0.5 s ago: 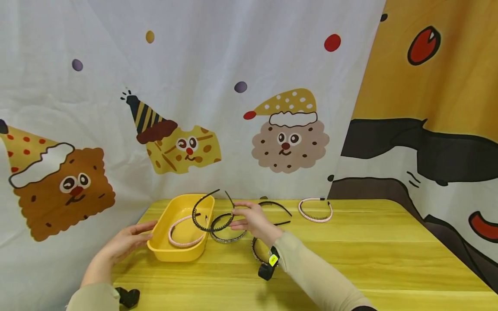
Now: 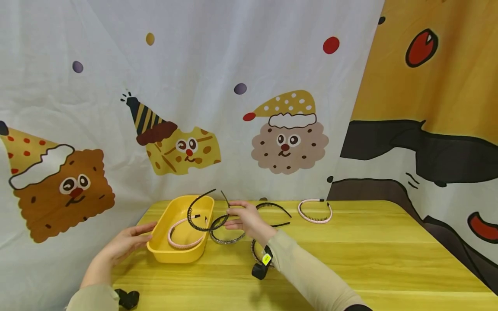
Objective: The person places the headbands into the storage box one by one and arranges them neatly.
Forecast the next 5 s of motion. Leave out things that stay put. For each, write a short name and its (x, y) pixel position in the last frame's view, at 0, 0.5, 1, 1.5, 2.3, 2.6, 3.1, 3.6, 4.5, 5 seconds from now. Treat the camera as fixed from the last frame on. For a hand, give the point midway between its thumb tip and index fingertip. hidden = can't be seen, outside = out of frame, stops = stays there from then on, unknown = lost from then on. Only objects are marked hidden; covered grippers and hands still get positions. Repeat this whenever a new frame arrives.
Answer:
black toothed headband: (208, 213) (201, 211) (195, 213) (193, 213) (187, 219) (186, 221) (185, 225) (184, 232) stops
right hand: (229, 206) (222, 206) (215, 207) (213, 209) (206, 213) (204, 214) (201, 216) (202, 217) (206, 213) (230, 214)

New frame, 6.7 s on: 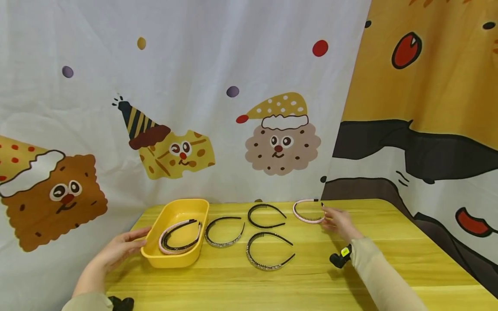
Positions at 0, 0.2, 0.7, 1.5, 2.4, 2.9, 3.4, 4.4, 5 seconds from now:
right hand: (327, 210) (330, 210) (331, 212) (322, 215) (321, 219) (323, 219) (325, 221) (326, 217) (325, 216)

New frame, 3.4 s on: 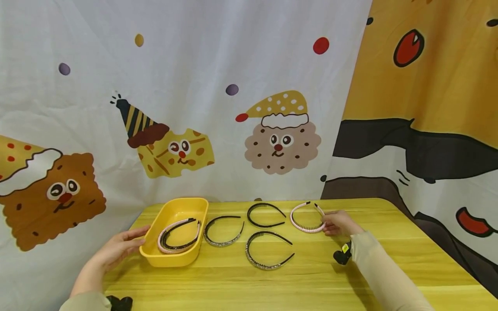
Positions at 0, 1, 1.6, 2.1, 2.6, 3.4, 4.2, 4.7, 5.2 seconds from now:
pink toothed headband: (307, 217) (306, 217) (306, 216) (302, 213) (298, 212) (288, 214) (272, 218) (266, 218) (260, 218)
right hand: (324, 220) (325, 216) (325, 216) (321, 213) (317, 212) (306, 214) (290, 216) (285, 216) (278, 216)

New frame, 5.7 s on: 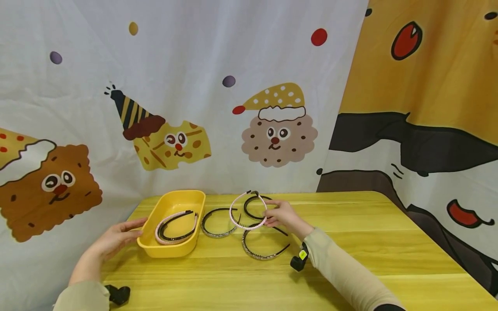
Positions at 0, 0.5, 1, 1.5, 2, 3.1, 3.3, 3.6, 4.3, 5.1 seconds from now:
pink toothed headband: (248, 211) (236, 211) (228, 212) (220, 211) (212, 211) (192, 212) (188, 211) (186, 211) (179, 214) (175, 214)
right hand: (265, 209) (254, 208) (245, 209) (236, 208) (230, 209) (210, 209) (206, 209) (203, 209) (195, 211) (192, 211)

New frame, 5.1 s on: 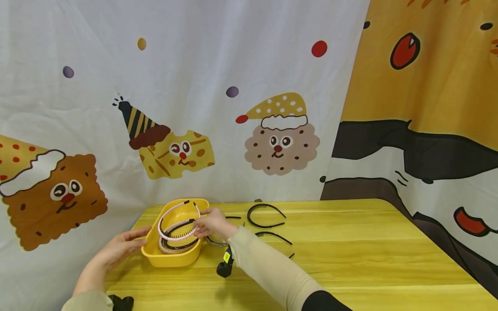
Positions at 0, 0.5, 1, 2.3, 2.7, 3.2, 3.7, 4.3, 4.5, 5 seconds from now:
pink toothed headband: (179, 221) (180, 221) (180, 232) stops
right hand: (195, 219) (196, 219) (197, 220) (220, 218) (249, 236) (274, 260) (280, 272) (279, 261) (278, 261) (281, 257)

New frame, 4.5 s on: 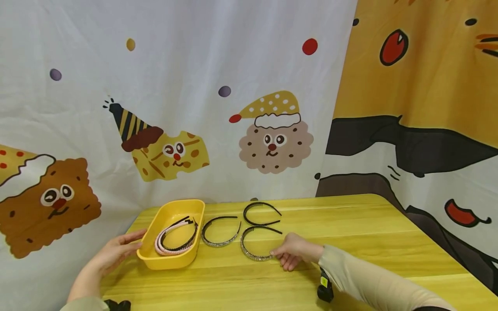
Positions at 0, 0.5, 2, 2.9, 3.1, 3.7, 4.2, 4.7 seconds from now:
rhinestone headband: (261, 243) (260, 244) (265, 244) (269, 225) (269, 223) (267, 219) (265, 220) (261, 219)
right hand: (275, 258) (278, 255) (283, 237) (288, 218) (288, 216) (286, 212) (284, 213) (280, 213)

